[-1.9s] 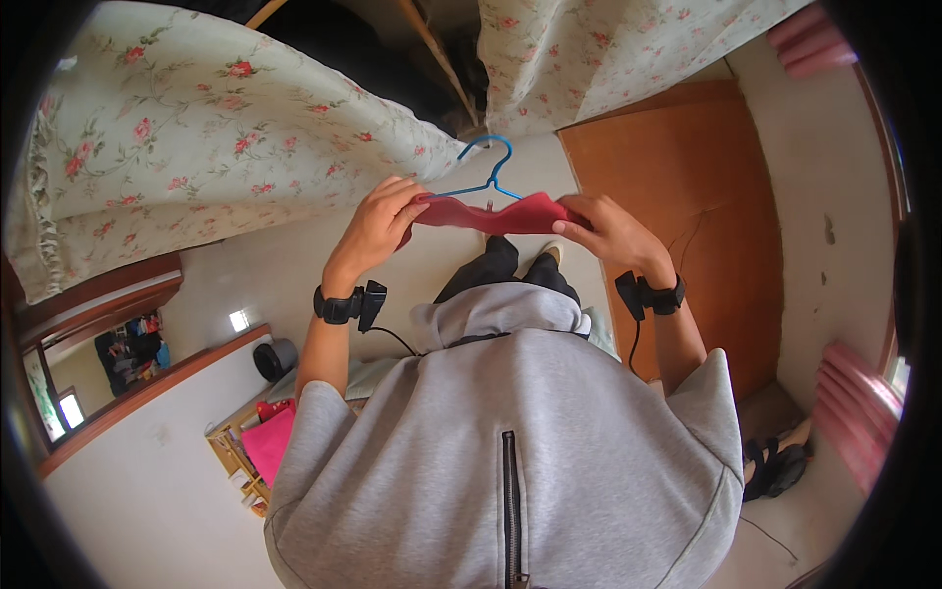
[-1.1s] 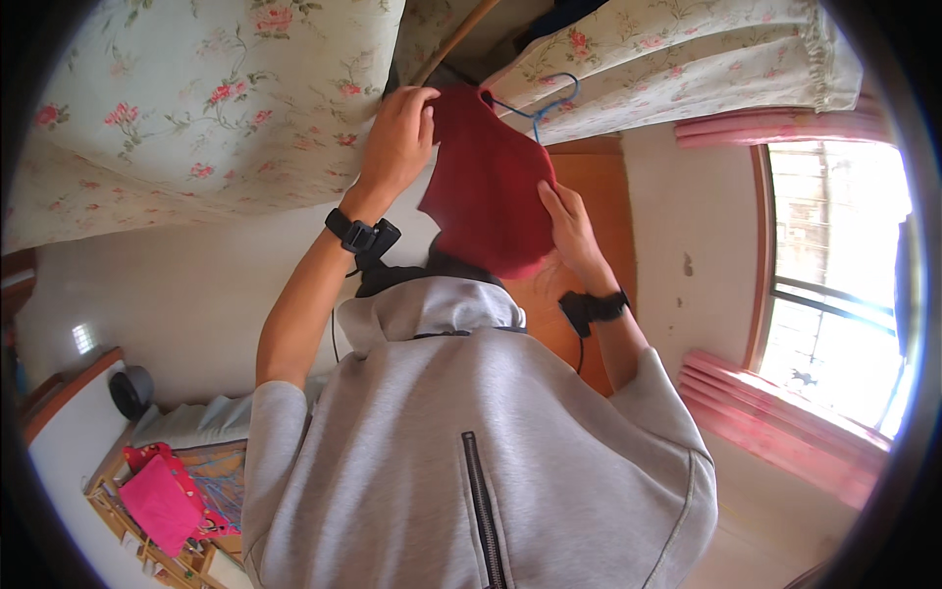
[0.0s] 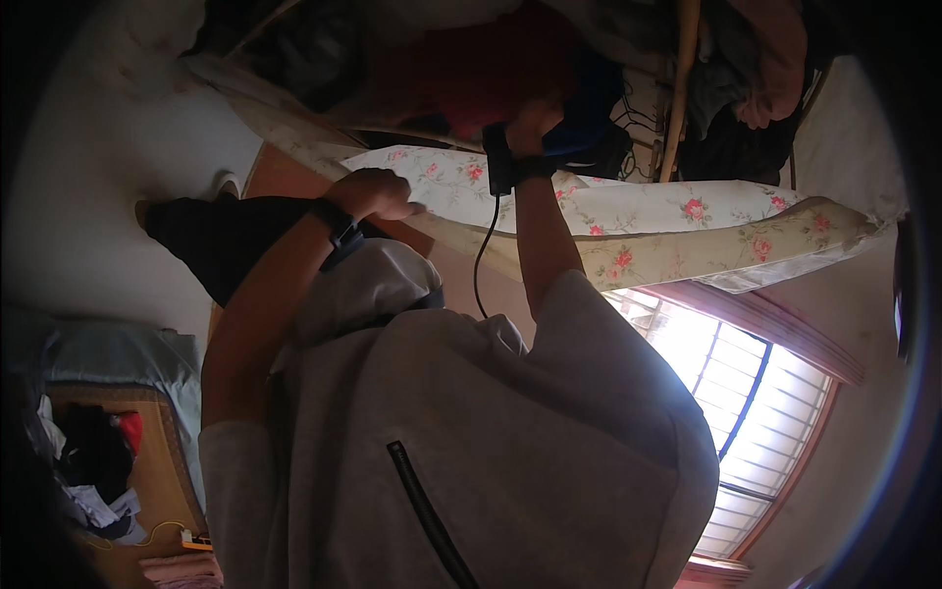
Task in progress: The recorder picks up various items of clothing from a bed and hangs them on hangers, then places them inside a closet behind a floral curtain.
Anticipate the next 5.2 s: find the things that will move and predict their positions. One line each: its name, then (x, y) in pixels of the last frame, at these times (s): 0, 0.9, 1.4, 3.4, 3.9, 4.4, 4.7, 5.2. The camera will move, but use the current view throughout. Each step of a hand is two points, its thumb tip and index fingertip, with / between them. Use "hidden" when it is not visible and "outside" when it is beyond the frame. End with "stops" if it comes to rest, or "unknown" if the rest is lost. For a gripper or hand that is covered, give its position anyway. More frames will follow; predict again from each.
dark red underwear: (474, 74) (519, 77) (530, 78) hidden hidden hidden hidden hidden
floral curtain panel: (603, 228) (526, 211) (495, 209) stops
left hand: (425, 201)/(397, 200) (395, 223)/(379, 219) (189, 234)/(191, 224) (48, 420)/(47, 412) unknown
right hand: (547, 78)/(549, 72) (592, 106)/(598, 120) (564, 84)/(598, 95) unknown

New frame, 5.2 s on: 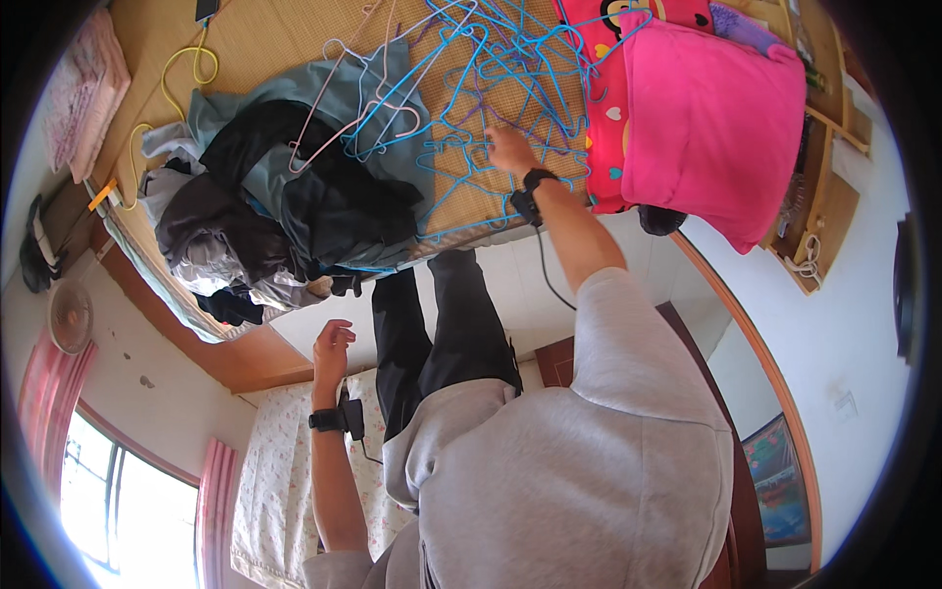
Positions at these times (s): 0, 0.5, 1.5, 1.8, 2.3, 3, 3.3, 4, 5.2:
blue hanger: (474, 143) (468, 145) (433, 351) (379, 432) (342, 467) (498, 421) (508, 345) (509, 354) (518, 366)
purple hanger: (512, 110) (512, 110) (393, 278) (240, 284) (239, 371) (410, 215) hidden hidden hidden
bundle of white and grey clothes: (218, 236) (218, 236) (218, 236) (218, 236) (218, 236) (218, 236) (218, 236) (220, 233) (237, 205)
left hand: (342, 330)/(349, 324) (353, 343)/(360, 338) (335, 323)/(337, 311) (324, 317)/(284, 271) (200, 386)/(240, 383) (382, 288)/(387, 266) (321, 275)/(322, 269) (231, 252)/(224, 242) (235, 247)/(233, 259)
right hand: (489, 141)/(490, 130) (468, 149)/(473, 142) (557, 312)/(539, 319) (519, 406)/(503, 401) (461, 445)/(443, 442) (561, 414)/(551, 417) (545, 371)/(537, 367) (542, 388)/(537, 392) (548, 396)/(546, 392)

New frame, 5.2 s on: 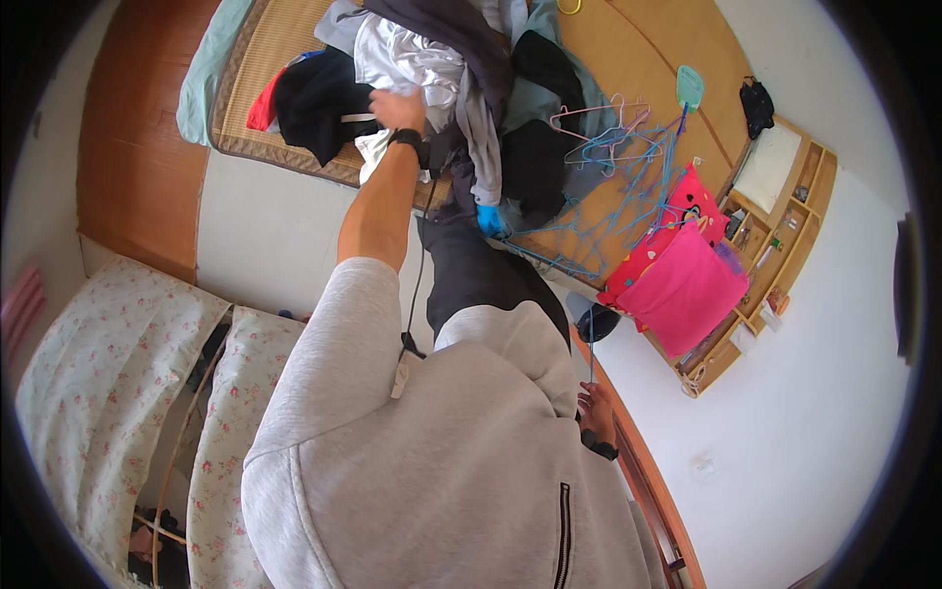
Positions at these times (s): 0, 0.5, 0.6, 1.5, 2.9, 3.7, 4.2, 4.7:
blue hanger: (592, 350) (602, 332) (604, 330) (592, 302) (521, 329) (479, 242) (422, 226) (174, 332)
red, blue and grey patterned underwear: (265, 103) (265, 103) (265, 103) (265, 103) (265, 103) (288, 81) (166, 242) (133, 404)
bundle of white and grey clothes: (419, 62) (433, 46) (435, 43) (479, 69) stops
left hand: (415, 87)/(384, 90) (444, 73)/(429, 72) (467, 81)/(452, 73) (445, 182)/(438, 158) (250, 119)/(253, 129) (294, 117)/(290, 109) (171, 217)/(167, 210) (103, 380)/(102, 370)
right hand: (592, 382)/(586, 381) (604, 376)/(599, 375) (606, 370)/(601, 370) (607, 337)/(600, 346) (521, 359)/(503, 360) (508, 313)/(495, 337) (468, 300)/(473, 322) (241, 351)/(280, 358)

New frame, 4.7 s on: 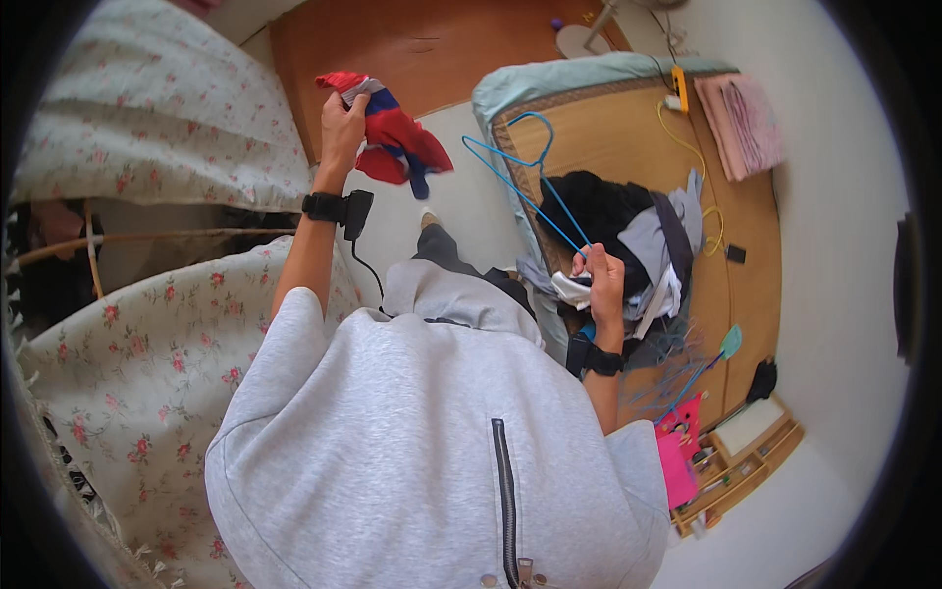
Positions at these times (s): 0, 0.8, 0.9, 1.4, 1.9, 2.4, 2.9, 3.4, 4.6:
blue hanger: (530, 177) (369, 73) (365, 63) (318, 106) (303, 122) (305, 48) (251, 47) (204, 94) (212, 162)
red, blue and grey patterned underwear: (391, 135) (282, 142) (287, 153) (304, 171) (318, 149) (274, 131) (242, 89) (252, 116) (256, 150)
left hand: (364, 89)/(367, 86) (274, 151)/(277, 137) (275, 157)/(275, 139) (288, 173)/(278, 171) (344, 158)/(338, 154) (286, 98)/(236, 68) (220, 92)/(195, 86) (184, 89)/(189, 112) (198, 172)/(201, 183)
right hand: (594, 241)/(583, 269) (442, 46)/(474, 75) (434, 29)/(470, 53) (384, 36)/(422, 41) (369, 84)/(402, 92) (362, 26)/(393, 47) (338, 7)/(370, 23) (317, 97)/(296, 86) (275, 82)/(282, 72)

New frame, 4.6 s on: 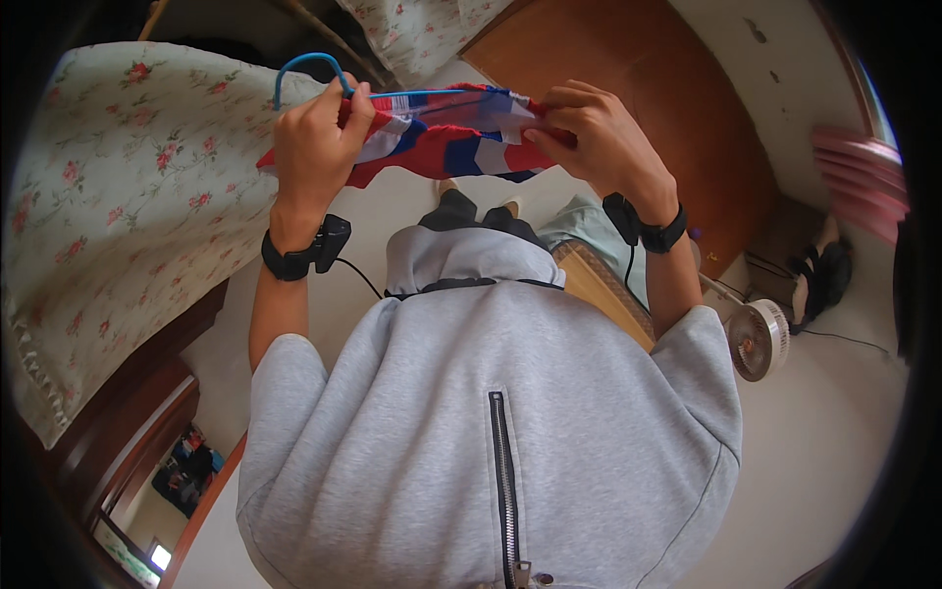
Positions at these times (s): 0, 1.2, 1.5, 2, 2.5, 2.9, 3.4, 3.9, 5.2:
blue hanger: (390, 94) (352, 22) outside outside (288, 39) (338, 34) (350, 11) outside (360, 37)
red, blue and grey patterned underwear: (434, 135) (357, 86) (348, 54) (278, 73) (310, 97) (341, 73) (346, 70) (372, 63) (347, 88)
left hand: (367, 83)/(356, 88) (281, 90)/(281, 84) (256, 76)/(260, 69) (262, 48)/(264, 45) (216, 104)/(218, 103) (249, 92)/(252, 85) (268, 78)/(272, 74) (282, 86)/(286, 75) (281, 89)/(283, 79)
right hand: (535, 130)/(552, 126) (436, 30)/(426, 16) outside (375, 82)/(366, 62) (422, 46)/(413, 36) (444, 27)/(430, 15) (436, 22)/(431, 20) outside (431, 35)/(419, 28)

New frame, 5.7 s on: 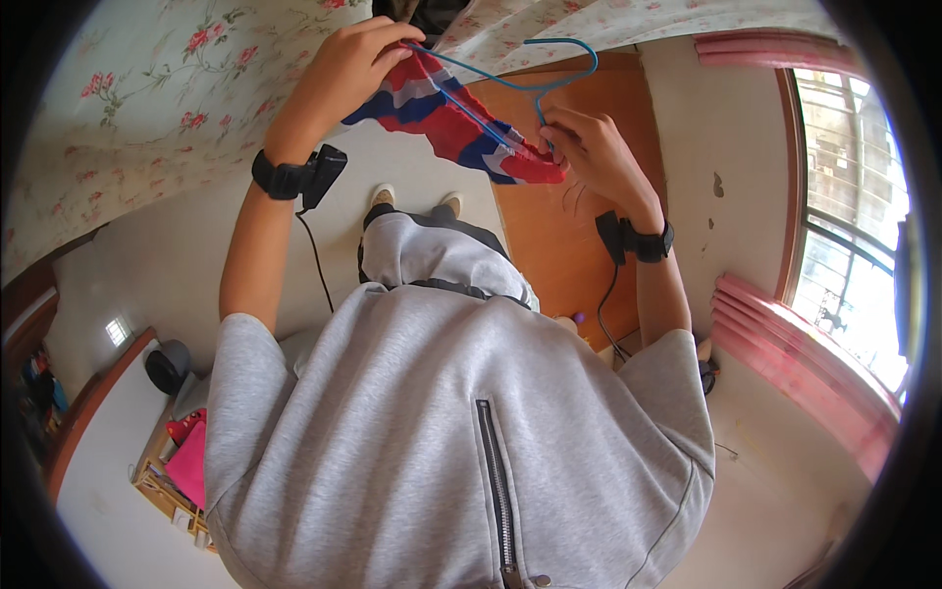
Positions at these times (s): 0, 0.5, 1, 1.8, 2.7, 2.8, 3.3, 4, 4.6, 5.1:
blue hanger: (523, 91) (509, 92) (513, 71) (500, 9) hidden hidden hidden hidden hidden hidden
red, blue and grey patterned underwear: (453, 121) (448, 121) (438, 98) (465, 34) outside outside outside outside outside hidden
floral curtain panel: (603, 22) (603, 22) (603, 22) outside (709, 9) (712, 10) (667, 26) (647, 35) (672, 34) (672, 34)
left hand: (408, 47)/(419, 34) (414, 39)/(421, 27) (389, 0)/outside (698, 32)/(695, 5) (609, 93)/(606, 78) (613, 98)/(611, 84) (619, 86)/(617, 74) (601, 92)/(597, 71) (436, 309)/(431, 303) (468, 332)/(461, 328)
right hand: (550, 130)/(550, 134) (538, 129)/(540, 137) (523, 108)/(521, 118) (496, 28)/(490, 27) outside outside outside outside outside (406, 317)/(403, 317)

